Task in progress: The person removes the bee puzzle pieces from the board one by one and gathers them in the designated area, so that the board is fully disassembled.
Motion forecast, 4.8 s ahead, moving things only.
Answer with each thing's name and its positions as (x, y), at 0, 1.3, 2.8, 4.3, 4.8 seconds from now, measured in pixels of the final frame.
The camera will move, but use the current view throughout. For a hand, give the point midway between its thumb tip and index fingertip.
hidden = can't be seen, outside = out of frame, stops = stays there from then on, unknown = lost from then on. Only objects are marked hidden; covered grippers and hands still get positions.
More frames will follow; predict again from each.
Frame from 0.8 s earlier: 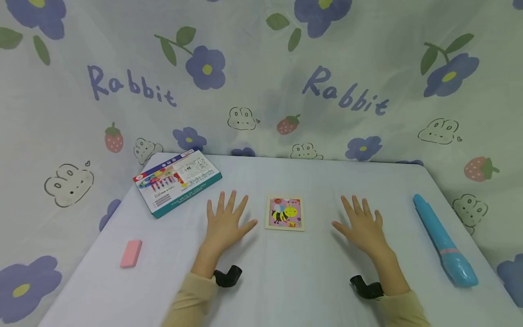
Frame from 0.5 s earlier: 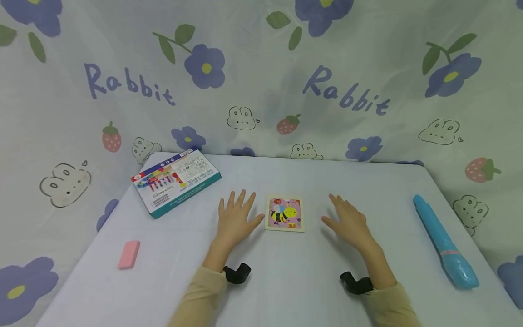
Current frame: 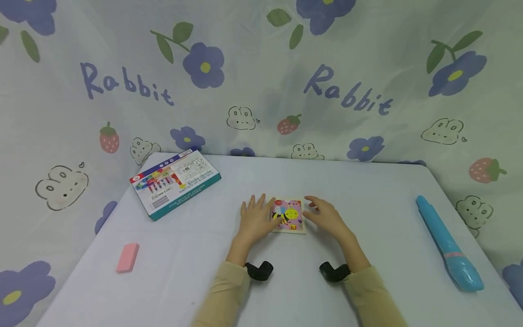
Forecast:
pink corner puzzle piece with yellow tab: (296, 206) (296, 206) (319, 198) (363, 204) (362, 204)
left hand: (274, 210) (286, 215) stops
right hand: (301, 207) (294, 208) (319, 197) (367, 204) (346, 194)

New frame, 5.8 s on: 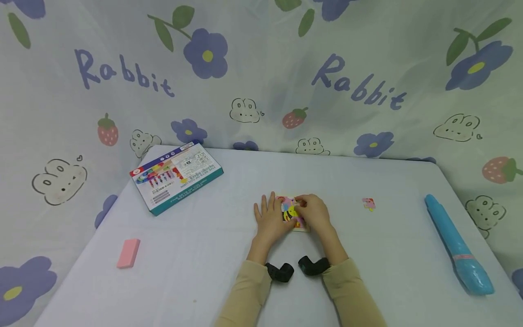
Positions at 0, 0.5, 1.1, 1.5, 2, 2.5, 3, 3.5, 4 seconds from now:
pink edge puzzle piece with blue wing: (290, 203) (291, 202) (291, 201) (290, 201) (290, 199) (321, 196) (347, 200) (358, 203) (358, 203)
left hand: (285, 211) (284, 210) (279, 207) (277, 208) (277, 208) (277, 208) (277, 207) (277, 208) (275, 204)
right hand: (292, 205) (291, 205) (291, 205) (292, 206) (292, 201) (322, 193) (351, 199) (363, 202) (365, 202)

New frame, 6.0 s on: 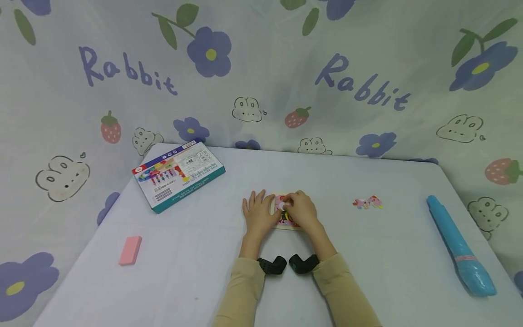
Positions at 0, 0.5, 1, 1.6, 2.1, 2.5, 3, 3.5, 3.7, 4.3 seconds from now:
pink corner puzzle piece with red mark: (283, 200) (283, 200) (285, 197) (307, 190) (334, 195) (346, 201) stops
right hand: (279, 206) (277, 206) (278, 201) (302, 189) (334, 192) (346, 197) (350, 200) (347, 198) (337, 196) (304, 207)

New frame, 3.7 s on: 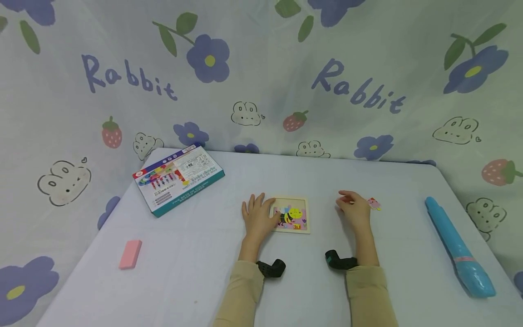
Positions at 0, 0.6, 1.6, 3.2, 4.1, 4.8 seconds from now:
yellow bee face puzzle piece: (298, 214) (298, 214) (299, 212) (380, 212) (381, 215) (383, 216)
right hand: (336, 198) (303, 209) (301, 212) (384, 209) (388, 214) (384, 208)

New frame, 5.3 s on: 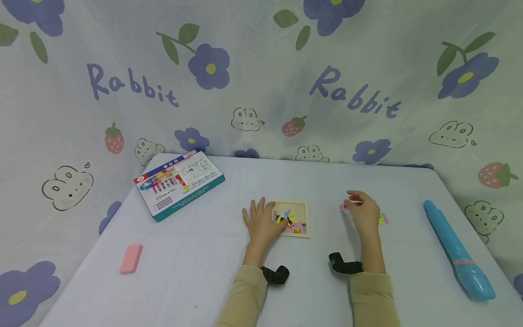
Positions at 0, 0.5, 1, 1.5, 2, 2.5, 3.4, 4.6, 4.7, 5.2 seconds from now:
striped bee body puzzle piece: (289, 218) (289, 218) (289, 218) (289, 217) (290, 215) (296, 213) (342, 209) (367, 219) stops
right hand: (345, 198) (309, 201) (291, 215) (284, 217) (286, 216) (293, 210) (342, 204) (371, 220) (371, 219) (357, 207)

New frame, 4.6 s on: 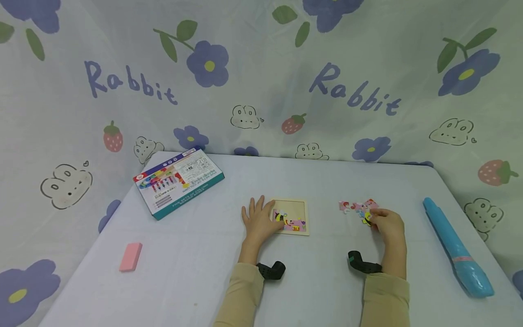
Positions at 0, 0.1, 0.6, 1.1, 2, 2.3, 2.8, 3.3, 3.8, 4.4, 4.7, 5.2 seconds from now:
pink bee tail puzzle piece: (279, 216) (279, 216) (279, 216) (279, 216) (279, 216) (280, 217) (280, 216) (284, 210) (325, 205) (346, 208) (351, 212) (352, 215)
right hand: (370, 218) (370, 217) (357, 205) (325, 199) (282, 214) (278, 216) (277, 217) (282, 209) (326, 200) (349, 206) (355, 212) (357, 215)

